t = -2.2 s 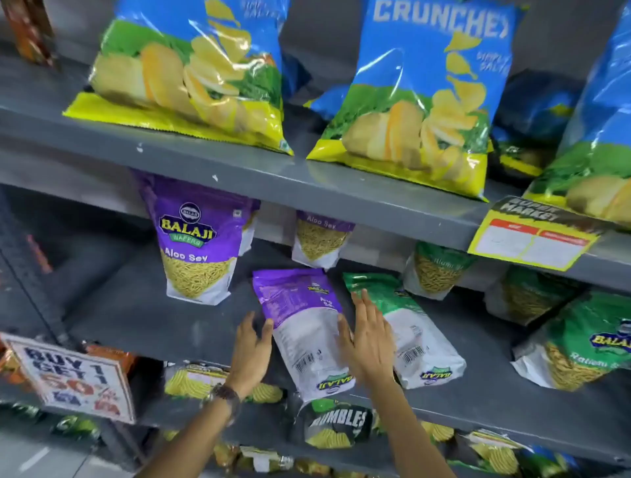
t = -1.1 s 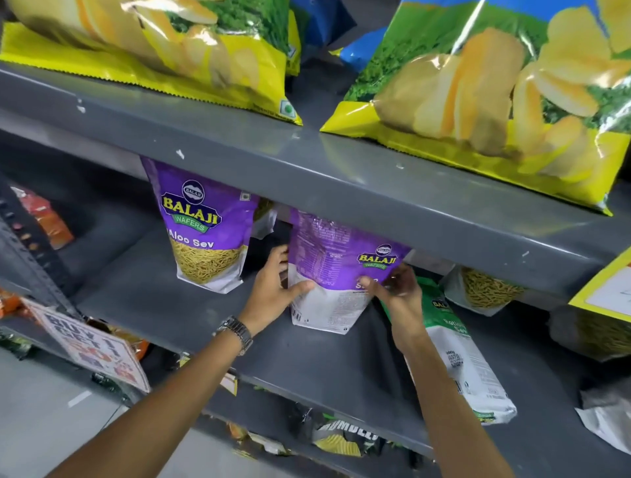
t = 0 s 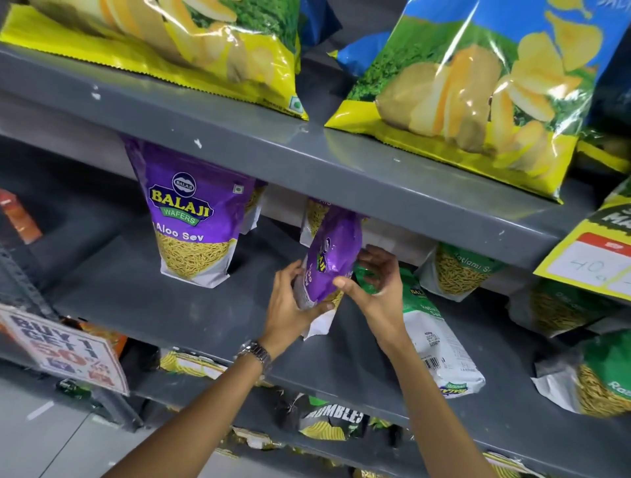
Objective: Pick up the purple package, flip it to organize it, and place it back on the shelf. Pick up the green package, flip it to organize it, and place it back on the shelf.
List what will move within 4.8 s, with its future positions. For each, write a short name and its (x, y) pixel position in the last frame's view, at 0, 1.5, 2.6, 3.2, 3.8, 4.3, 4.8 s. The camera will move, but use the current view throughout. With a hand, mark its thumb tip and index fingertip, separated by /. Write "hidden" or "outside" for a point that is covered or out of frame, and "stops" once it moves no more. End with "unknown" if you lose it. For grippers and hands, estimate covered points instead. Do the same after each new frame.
green Balaji Ratlami Sev pouch: (432, 337) (432, 337) (417, 334) (470, 330) (518, 335) (542, 342) (514, 339)
left hand: (336, 304)/(304, 261) (307, 292)/(289, 258) (415, 319)/(402, 329) (469, 342)/(434, 312) (504, 358)/(454, 307) (575, 420)/(494, 339) (512, 379)/(477, 315)
right hand: (329, 280)/(362, 251) (338, 275)/(358, 262) (434, 318)/(437, 325) (480, 342)/(499, 318) (558, 327)/(565, 307) (547, 346)/(564, 323) (555, 351)/(579, 316)

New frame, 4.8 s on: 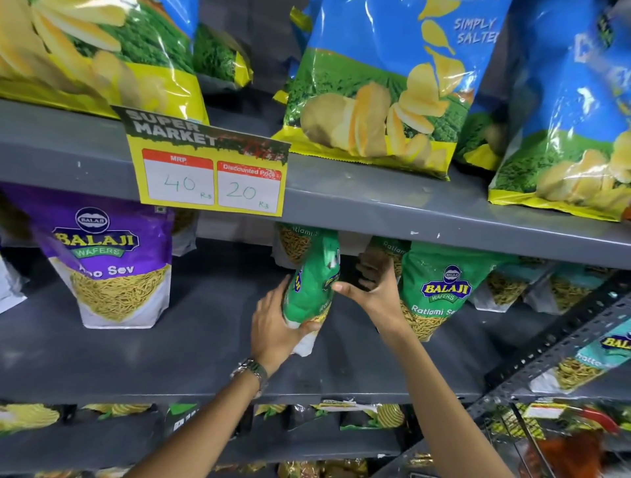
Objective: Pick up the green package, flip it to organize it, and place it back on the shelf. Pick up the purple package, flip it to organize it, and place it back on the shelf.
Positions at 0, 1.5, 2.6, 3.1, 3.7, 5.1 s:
green Balaji Ratlami Sev pouch: (313, 288) (315, 282) (315, 282) (315, 282) (319, 279) (347, 335)
green Balaji Ratlami Sev pouch: (442, 288) (442, 288) (478, 325) (188, 368) stops
left hand: (321, 326)/(289, 275) (310, 346)/(280, 319) (424, 327)/(427, 332) (400, 354)/(399, 338) (274, 287)/(277, 283) (192, 338)/(196, 321)
right hand: (330, 288)/(360, 254) (391, 304)/(409, 298) (487, 337)/(471, 333) (505, 370)/(518, 365) (343, 302)/(338, 293) (276, 386)/(284, 376)

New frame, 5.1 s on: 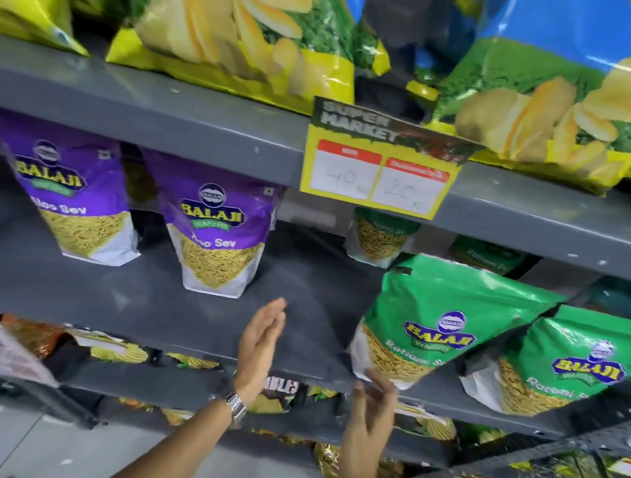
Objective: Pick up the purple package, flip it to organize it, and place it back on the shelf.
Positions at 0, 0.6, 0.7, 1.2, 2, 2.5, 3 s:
purple Balaji Aloo Sev pouch: (214, 225) (218, 228) (217, 231) (204, 259) (176, 248) stops
purple Balaji Aloo Sev pouch: (69, 192) (69, 192) (69, 192) (69, 192) (69, 192) (93, 190) (56, 209)
left hand: (282, 317)/(286, 301) (181, 237)/(193, 244) (179, 240)/(192, 244) (160, 272)/(171, 278) (14, 218)/(18, 213) (38, 200)/(58, 201) outside/(13, 232)
right hand: (356, 379)/(366, 371) (253, 267)/(248, 254) (254, 272)/(248, 259) (248, 311)/(238, 297) (109, 293)/(95, 280) (117, 209)/(123, 198) (90, 235)/(73, 225)

